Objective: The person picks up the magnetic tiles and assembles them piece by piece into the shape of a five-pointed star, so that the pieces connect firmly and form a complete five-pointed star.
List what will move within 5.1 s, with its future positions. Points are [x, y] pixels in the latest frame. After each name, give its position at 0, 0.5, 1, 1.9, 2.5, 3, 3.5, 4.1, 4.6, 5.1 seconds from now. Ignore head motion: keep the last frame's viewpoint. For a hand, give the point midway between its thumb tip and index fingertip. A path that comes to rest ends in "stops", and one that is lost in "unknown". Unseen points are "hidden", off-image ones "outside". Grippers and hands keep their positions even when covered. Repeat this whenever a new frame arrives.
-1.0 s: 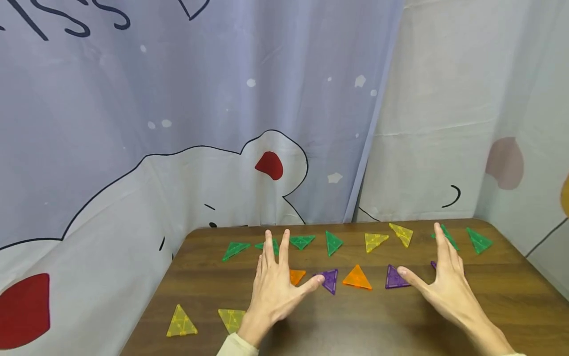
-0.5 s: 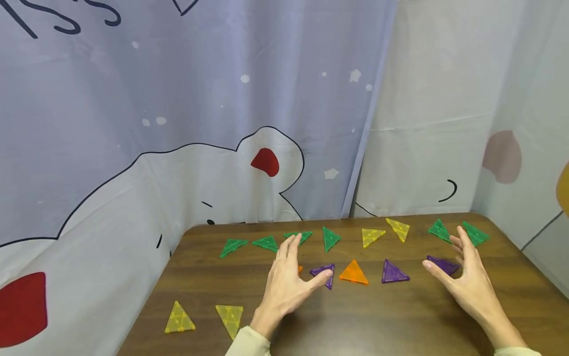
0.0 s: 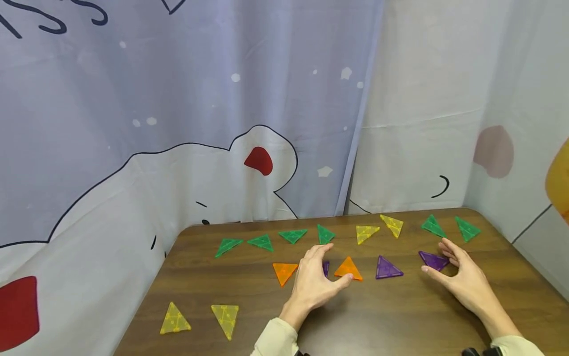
purple triangle tile: [433, 261] [428, 262] [421, 265] [420, 270] [423, 273] [423, 275] [414, 273] [409, 273] [409, 276] [409, 270]
left hand: [339, 257] [362, 261] [376, 265] [375, 273] [377, 274] [382, 275] [384, 272] [385, 268] [386, 267] [364, 256]
right hand: [428, 250] [419, 256] [418, 261] [414, 265] [410, 269] [408, 269] [399, 268] [394, 268] [392, 267] [392, 263]

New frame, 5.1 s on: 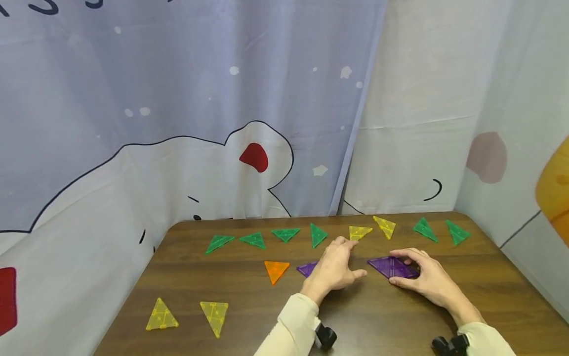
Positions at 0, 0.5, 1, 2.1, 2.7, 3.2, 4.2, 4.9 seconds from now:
orange triangle tile: [335, 268] [335, 268] [340, 269] [354, 270] [362, 270] stops
left hand: [356, 256] [331, 264] [336, 267] [349, 268] [356, 269] stops
right hand: [384, 264] [382, 264] [382, 265] [380, 266] [379, 266] [378, 266] [373, 264] [370, 264]

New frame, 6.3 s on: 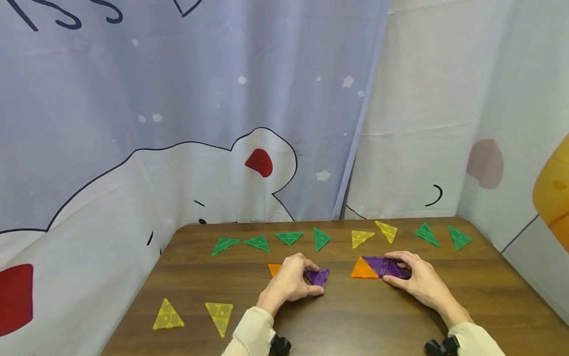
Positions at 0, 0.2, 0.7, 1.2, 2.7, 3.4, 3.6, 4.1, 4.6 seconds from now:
purple triangle tile: [318, 278] [326, 289] [348, 297] [367, 300] [387, 302] [396, 301] [397, 298] [395, 290] [395, 291]
left hand: [318, 280] [325, 290] [342, 299] [362, 300] [371, 293] [385, 296] [387, 296] [386, 292] [384, 290]

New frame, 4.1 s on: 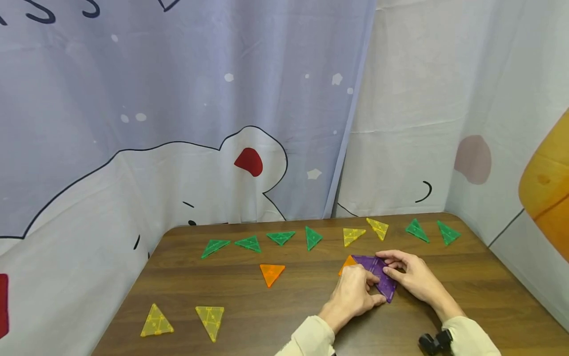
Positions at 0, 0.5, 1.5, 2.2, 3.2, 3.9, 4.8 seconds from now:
orange triangle tile: [271, 273] [271, 273] [271, 273] [275, 273] [297, 286] [323, 288] [344, 288]
left hand: [378, 289] [375, 288] [285, 260] [271, 267] [290, 281] [315, 284] [334, 283]

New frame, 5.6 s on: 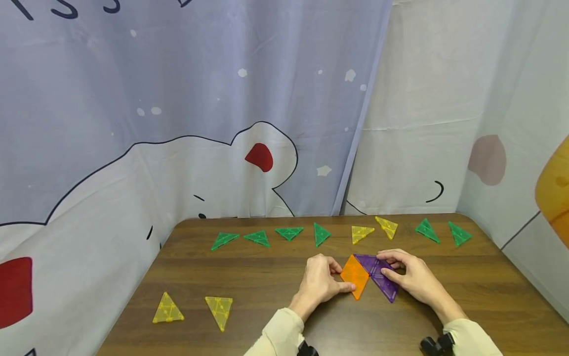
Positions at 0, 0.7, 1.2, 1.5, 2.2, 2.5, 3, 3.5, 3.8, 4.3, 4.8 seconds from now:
left hand: [343, 279] [343, 273] [344, 274] [345, 274] [344, 274] [345, 275] [344, 259] [362, 235] [373, 227] [391, 225] [407, 231]
right hand: [374, 262] [373, 262] [373, 263] [373, 262] [412, 242] [443, 235] [463, 228] [464, 231] [460, 231] stops

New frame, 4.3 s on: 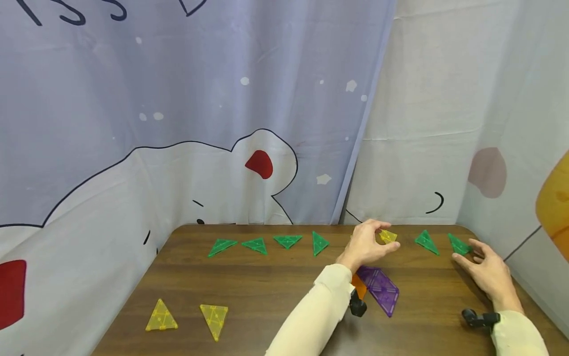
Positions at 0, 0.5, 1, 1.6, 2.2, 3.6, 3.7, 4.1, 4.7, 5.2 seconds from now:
green triangle tile: [458, 244] [458, 244] [458, 244] [458, 246] [452, 247] [449, 253] stops
green triangle tile: [426, 241] [426, 241] [426, 241] [426, 240] [428, 242] [438, 248] [439, 248] [438, 249] [433, 251] hidden
left hand: [390, 235] [407, 241] [424, 243] [430, 256] [434, 261] [429, 257] [429, 258] [429, 257] [380, 233] [352, 237]
right hand: [458, 244] [457, 244] [459, 245] [461, 246] [452, 246] [444, 250] [445, 251] [446, 251] [427, 234] [400, 238]

